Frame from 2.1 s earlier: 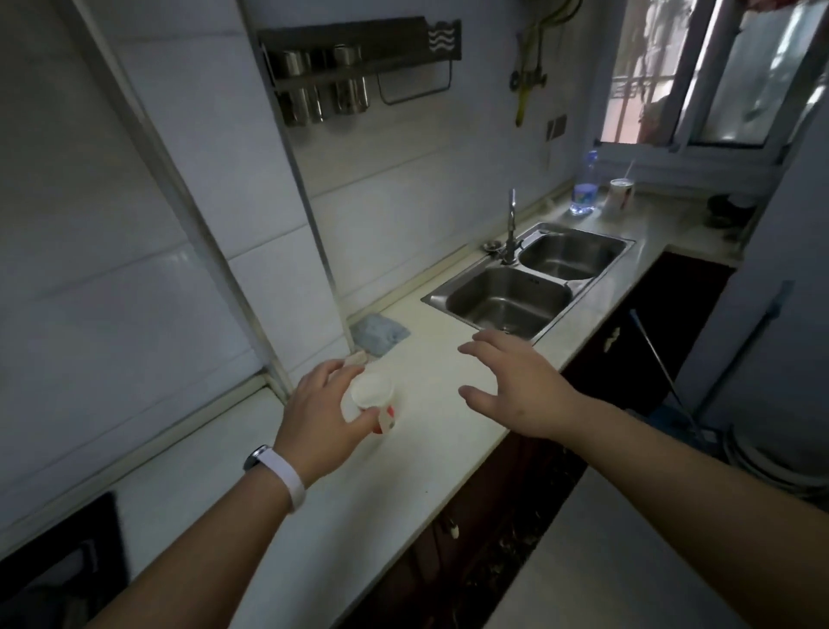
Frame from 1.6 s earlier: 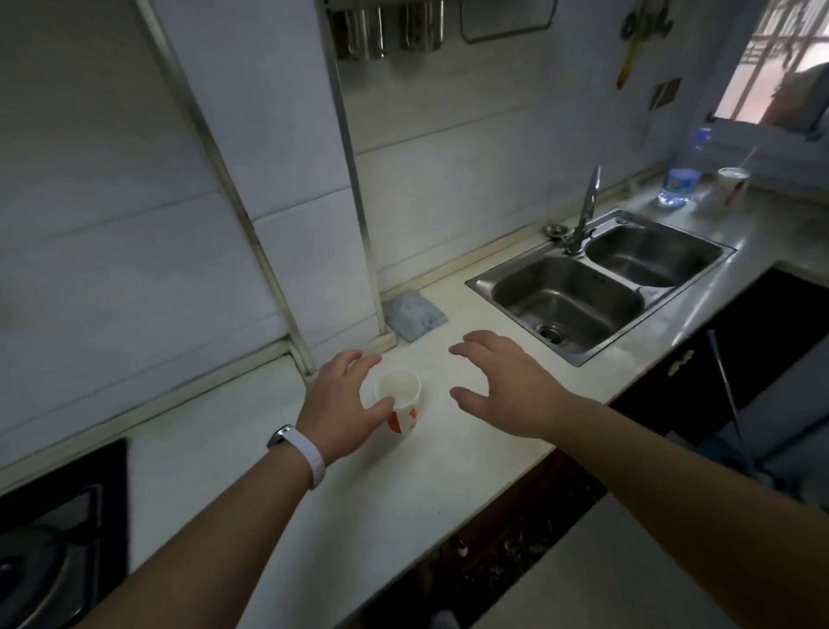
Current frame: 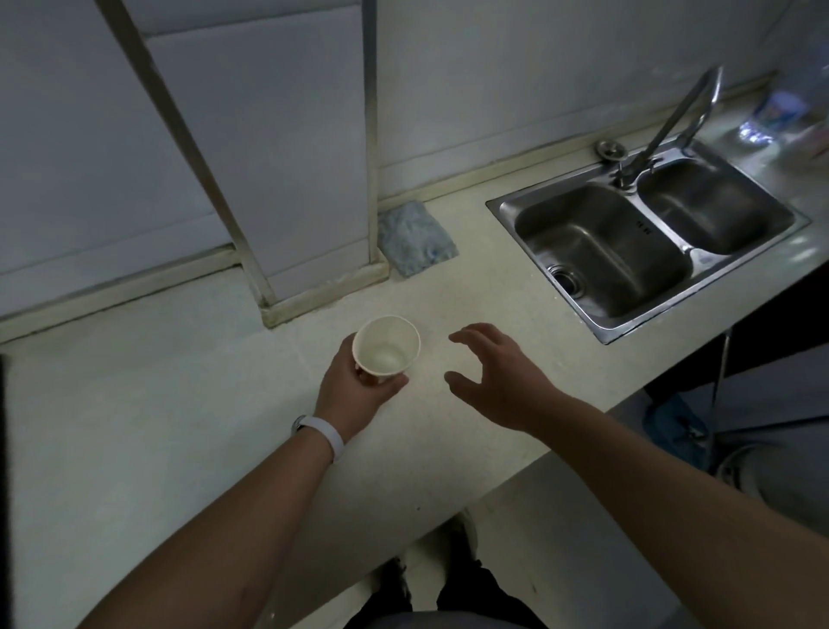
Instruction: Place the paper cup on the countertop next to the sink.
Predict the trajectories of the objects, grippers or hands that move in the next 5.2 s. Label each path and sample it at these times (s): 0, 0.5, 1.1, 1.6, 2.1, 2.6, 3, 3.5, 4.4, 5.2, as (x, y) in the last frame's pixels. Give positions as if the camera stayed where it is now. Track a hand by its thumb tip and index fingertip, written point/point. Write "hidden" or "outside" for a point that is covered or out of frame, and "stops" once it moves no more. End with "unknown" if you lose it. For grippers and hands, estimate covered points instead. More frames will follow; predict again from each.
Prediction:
white and red paper cup: (386, 349) (439, 310) (724, 296) outside outside outside outside outside outside (803, 145)
left hand: (407, 377)/(376, 334) (457, 350)/(433, 290) (736, 347)/(713, 263) outside outside outside outside outside outside outside/(803, 129)
right hand: (444, 374)/(450, 331) (508, 360)/(519, 313) (798, 390)/(813, 334) outside outside outside outside outside outside outside

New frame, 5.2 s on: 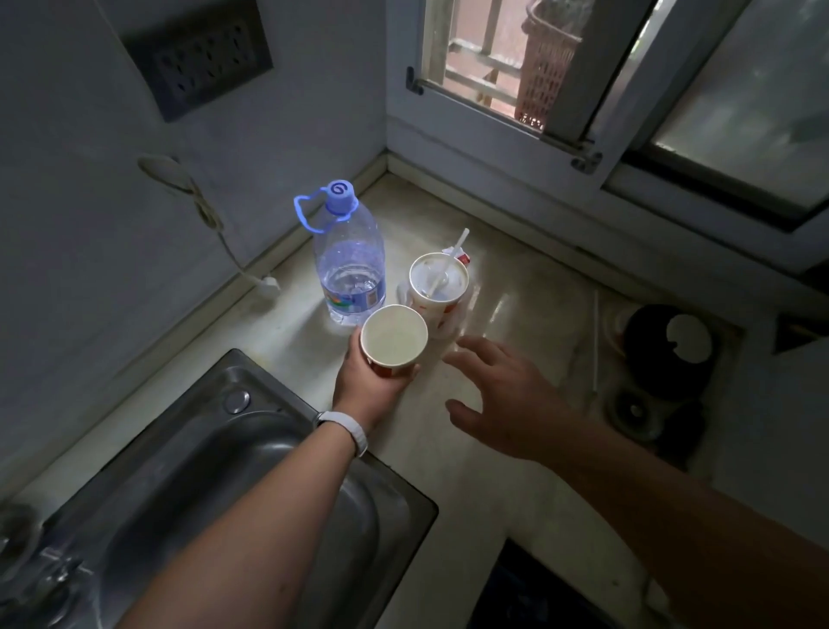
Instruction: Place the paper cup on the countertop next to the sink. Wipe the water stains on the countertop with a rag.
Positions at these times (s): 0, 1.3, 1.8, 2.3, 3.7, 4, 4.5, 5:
white and red paper cup: (394, 341) (413, 597) (413, 597) hidden hidden hidden hidden hidden

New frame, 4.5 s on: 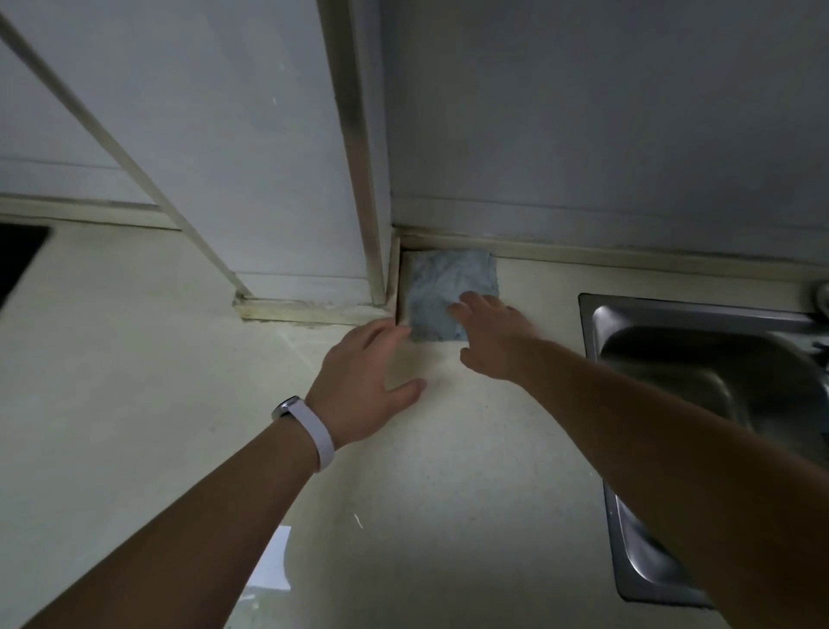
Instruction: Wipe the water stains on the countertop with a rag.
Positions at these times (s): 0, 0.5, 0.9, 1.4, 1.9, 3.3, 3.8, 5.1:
blue-gray rag: (447, 292) (445, 289) (433, 322) (456, 385) (372, 431) (342, 435) (353, 433) (328, 397)
left hand: (425, 376)/(407, 322) (429, 365)/(411, 315) (416, 374)/(398, 316) (422, 369)/(423, 365) (344, 356)/(374, 358) (289, 367)/(308, 376) (296, 502)/(310, 478) (196, 427)/(191, 386)
right hand: (465, 348)/(448, 301) (461, 317)/(446, 306) (437, 316)/(446, 322) (442, 330)/(444, 343) (389, 421)/(403, 382) (380, 351)/(372, 358) (378, 469)/(378, 461) (265, 406)/(289, 347)

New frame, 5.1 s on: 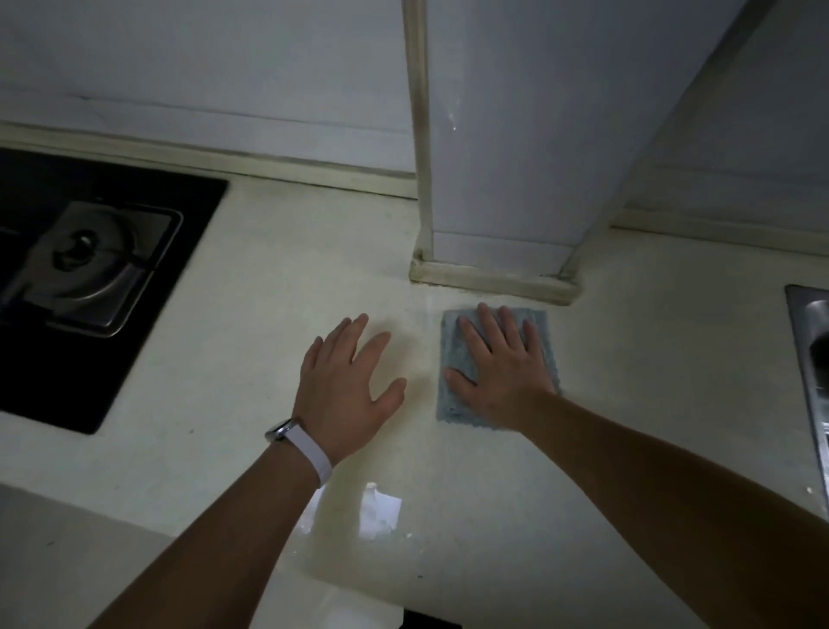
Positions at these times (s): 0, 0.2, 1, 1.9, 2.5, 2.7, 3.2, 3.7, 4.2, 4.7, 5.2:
blue-gray rag: (495, 367) (474, 352) (376, 339) (347, 442) (448, 509) (492, 523) (617, 518) (723, 464) (682, 397) (502, 358) (361, 321)
left hand: (401, 380)/(383, 340) (376, 378)/(361, 342) (287, 385)/(272, 351) (282, 436)/(265, 397) (401, 458)/(374, 411) (465, 456)/(435, 407) (595, 448)/(555, 395) (663, 431)/(617, 379) (583, 404)/(547, 364) (439, 381)/(416, 352) (311, 377)/(296, 351)
right hand: (449, 368)/(466, 312) (428, 355)/(445, 300) (334, 354)/(337, 301) (306, 493)/(283, 442) (423, 573)/(383, 513) (472, 587)/(433, 522) (590, 573)/(551, 500) (681, 495)/(652, 422) (631, 413)/(627, 349) (455, 379)/(458, 319) (314, 343)/(322, 289)

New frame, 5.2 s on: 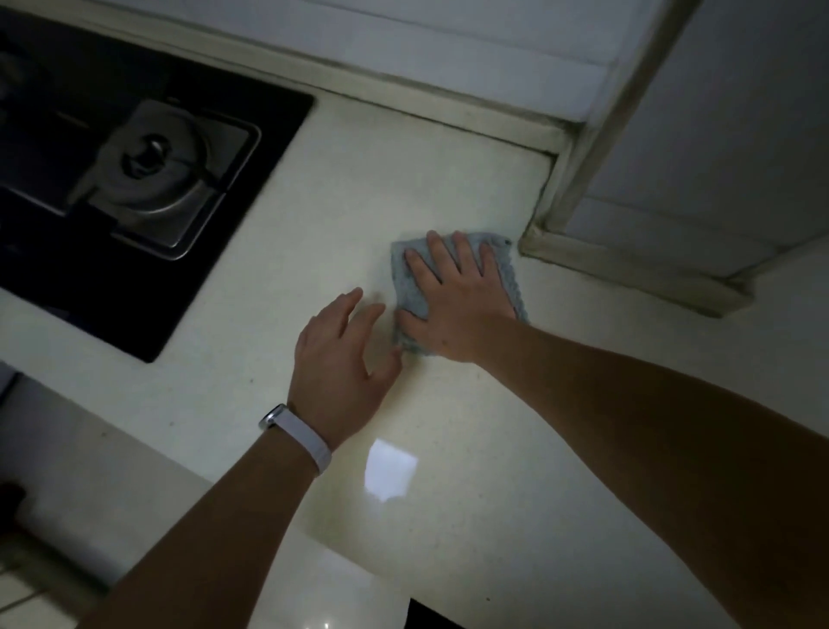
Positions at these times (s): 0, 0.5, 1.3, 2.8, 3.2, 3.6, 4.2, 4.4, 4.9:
blue-gray rag: (455, 292) (307, 273) (382, 432) outside (642, 399) (588, 331) (694, 480) (695, 486) (757, 497)
left hand: (395, 350)/(378, 314) (253, 344)/(252, 317) (329, 426)/(316, 385) (801, 549)/(739, 472) (642, 427)/(615, 384) (549, 375)/(536, 341) (690, 427)/(682, 379) (703, 425)/(697, 378) (746, 399)/(745, 413)
right hand: (398, 308)/(414, 245) (249, 301)/(261, 239) (312, 498)/(297, 422) (823, 553)/(821, 475) (551, 433)/(578, 342) (540, 322)/(552, 270) (660, 481)/(680, 409) (748, 455)/(772, 400) outside

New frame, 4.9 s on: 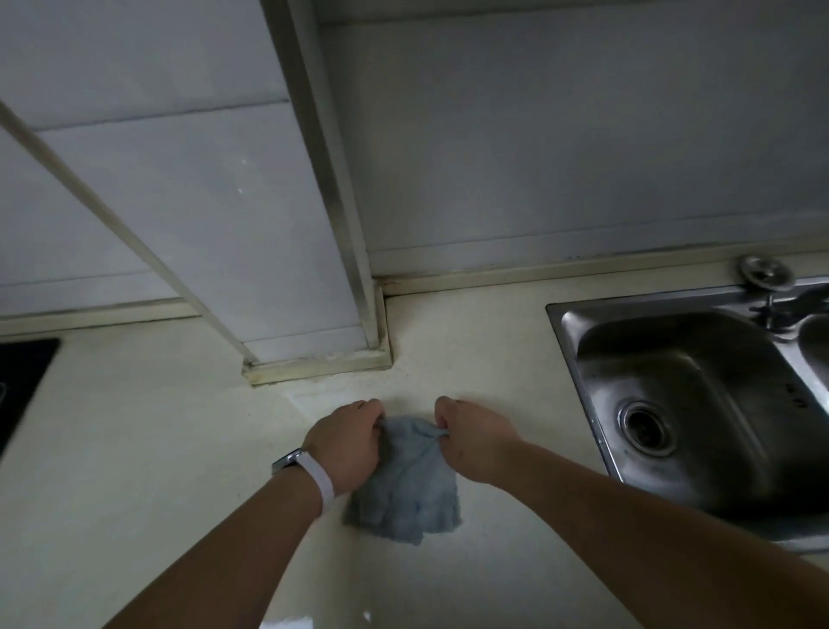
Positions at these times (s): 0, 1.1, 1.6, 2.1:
blue-gray rag: (407, 477) (459, 348) (451, 335) (457, 325)
left hand: (377, 420)/(382, 428) (411, 324)/(417, 316) (405, 303)/(412, 297) (425, 319)/(421, 306)
right hand: (448, 432)/(444, 429) (476, 306)/(471, 310) (463, 289)/(457, 289) (467, 293)/(466, 280)

